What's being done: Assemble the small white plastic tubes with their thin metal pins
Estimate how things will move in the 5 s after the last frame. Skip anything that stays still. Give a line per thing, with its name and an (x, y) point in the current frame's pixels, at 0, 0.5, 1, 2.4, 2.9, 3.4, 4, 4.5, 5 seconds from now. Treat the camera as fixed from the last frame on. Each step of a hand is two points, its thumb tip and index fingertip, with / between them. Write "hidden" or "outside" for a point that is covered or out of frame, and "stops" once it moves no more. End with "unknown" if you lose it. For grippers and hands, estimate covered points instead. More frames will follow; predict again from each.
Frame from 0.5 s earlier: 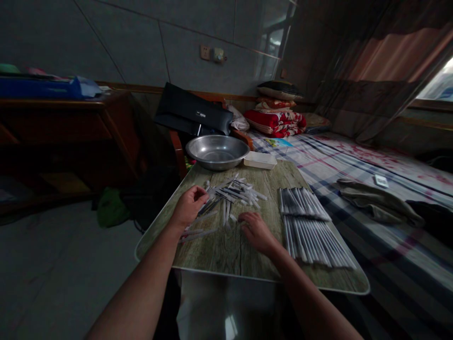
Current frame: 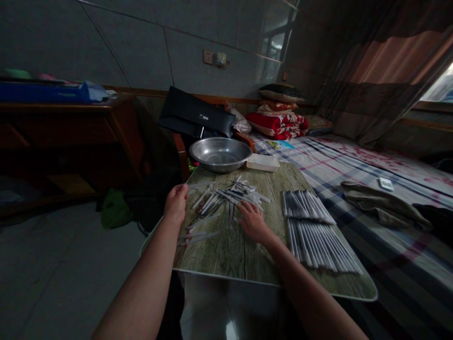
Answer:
translucent white pen tube: (196, 187) (211, 196) (210, 201) (212, 206) (216, 209) (221, 203) (224, 203) (230, 214) (239, 221)
thin dark pin refill: hidden hidden (244, 213) (250, 219) (248, 215) (250, 210) (253, 209) (257, 215) (246, 219)
left hand: (188, 184)/(187, 187) (206, 192)/(206, 195) (205, 196)/(205, 199) (200, 200)/(199, 204) (207, 201)/(204, 207) (210, 199)/(204, 200) (213, 200)/(206, 200) (220, 212)/(220, 209) (230, 225)/(232, 223)
right hand: (241, 221)/(236, 207) (242, 220)/(239, 218) (253, 225)/(247, 215) (257, 218)/(257, 217) (255, 219)/(252, 216) (260, 213)/(258, 211) (266, 210)/(263, 210) (268, 211)/(261, 207) (255, 212)/(247, 205)

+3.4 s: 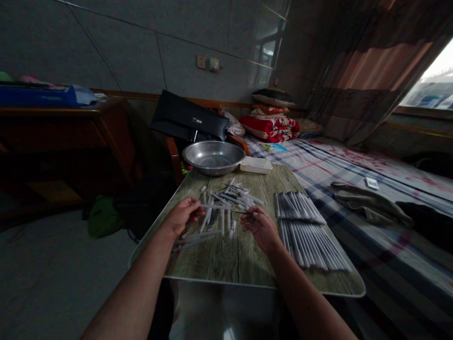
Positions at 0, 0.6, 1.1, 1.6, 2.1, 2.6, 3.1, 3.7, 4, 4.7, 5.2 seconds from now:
translucent white pen tube: (214, 207) (216, 207) (223, 218) (232, 224) (218, 200) (218, 197) (224, 207) (230, 212) (233, 212) (233, 214) (236, 215)
thin dark pin refill: (243, 212) (246, 211) (250, 218) (239, 222) hidden hidden hidden hidden hidden hidden hidden
left hand: (203, 203)/(197, 204) (206, 204)/(200, 204) (213, 216)/(213, 212) (223, 228)/(226, 226) (213, 213)/(213, 209) (211, 211)/(213, 208) (219, 217)/(220, 216) (222, 221)/(223, 219) stops
right hand: (253, 215)/(251, 214) (258, 212)/(256, 212) (261, 213)/(254, 209) (248, 214)/(240, 207) (249, 195)/(244, 194) (240, 194)/(237, 194) (247, 187)/(243, 185) (249, 204)/(246, 199) (251, 205)/(249, 201) (251, 207)/(253, 217) (254, 211)/(257, 219)

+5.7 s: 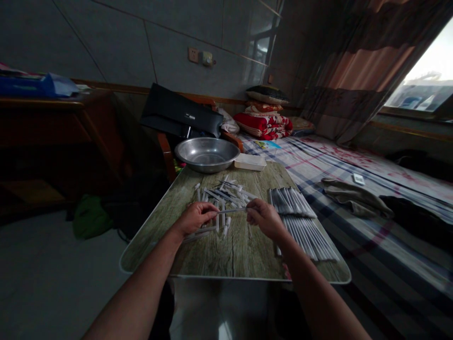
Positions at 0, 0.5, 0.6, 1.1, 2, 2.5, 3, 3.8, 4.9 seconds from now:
translucent white pen tube: (230, 211) (231, 211) (231, 211) (223, 204) (232, 211) (238, 214) (236, 219) (240, 225) (282, 231)
left hand: (219, 215)/(220, 214) (220, 215)/(221, 214) (219, 214)/(220, 213) (212, 203)/(211, 200) (230, 215)/(231, 216) (234, 221)/(238, 219) (236, 223)/(237, 228) (239, 229)/(244, 229) (219, 210)/(224, 205)
right hand: (248, 211)/(248, 213) (249, 212)/(250, 210) (249, 210)/(250, 213) (241, 210)/(244, 219) (244, 213)/(239, 213) (248, 207)/(248, 208) (242, 212)/(239, 218) (246, 217)/(241, 223) (287, 236)/(282, 233)

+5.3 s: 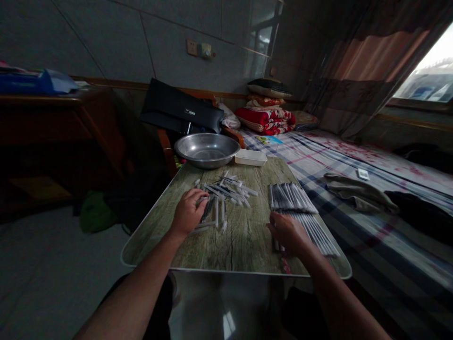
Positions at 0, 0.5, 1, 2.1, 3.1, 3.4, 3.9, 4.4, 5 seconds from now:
translucent white pen tube: hidden hidden hidden hidden hidden (233, 205) (234, 202) (238, 202) (207, 187)
thin dark pin refill: hidden hidden hidden (242, 205) (251, 200) (251, 200) (250, 197) (243, 200) hidden
left hand: (205, 199)/(209, 197) (200, 202)/(204, 201) (204, 205)/(206, 206) (222, 213)/(226, 215) (229, 218)/(234, 219) (231, 210)/(238, 209) (234, 205)/(237, 203) (236, 210)/(241, 200) (211, 193)/(207, 173)
right hand: (271, 225)/(272, 226) (234, 225)/(227, 221) (234, 217)/(231, 217) (244, 221)/(240, 221) (253, 200)/(250, 201) (257, 195)/(258, 198) (259, 194)/(259, 196) (252, 195)/(244, 198) (244, 206)/(239, 201)

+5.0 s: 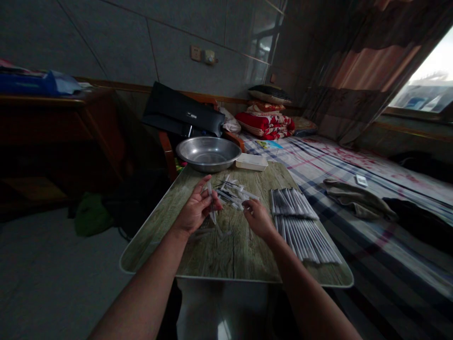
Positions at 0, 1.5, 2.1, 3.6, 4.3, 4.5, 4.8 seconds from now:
translucent white pen tube: (210, 192) (193, 201) (172, 194) (236, 209) (238, 214) stops
left hand: (214, 197)/(209, 177) (193, 189)/(191, 179) (178, 193)/(176, 188) (237, 214)/(240, 211) (240, 220)/(247, 216) stops
right hand: (245, 211)/(241, 206) (213, 194)/(211, 196) (238, 218)/(237, 215) (240, 212)/(241, 207) (244, 209)/(248, 223) (243, 215)/(242, 209) (245, 209)/(248, 221)

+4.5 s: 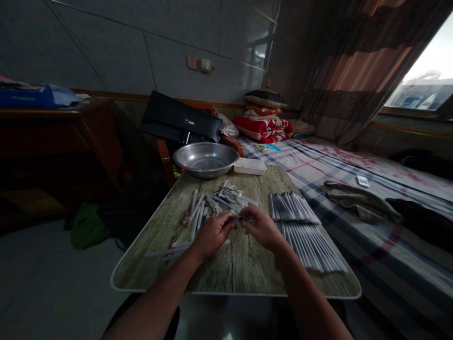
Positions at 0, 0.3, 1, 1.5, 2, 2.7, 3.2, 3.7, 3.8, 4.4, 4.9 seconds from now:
translucent white pen tube: (236, 219) (238, 220) (237, 220) (235, 217) (207, 204) (213, 205) (222, 210) (226, 214) (225, 216) (288, 225) (292, 241)
left hand: (236, 224)/(242, 220) (238, 226)/(243, 222) (237, 227)/(243, 222) (233, 221)/(237, 217) (208, 200)/(206, 199) (212, 200)/(208, 201) (222, 206)/(222, 208) (226, 209)/(223, 211) stops
right hand: (241, 223)/(239, 217) (242, 217)/(246, 229) (242, 222)/(242, 224) (240, 218)/(238, 222) (234, 245)/(230, 244) (241, 224)/(237, 226) (239, 225)/(237, 227) (240, 225)/(239, 230) (237, 231)/(237, 234) (294, 240)/(298, 246) (298, 253)/(293, 239)

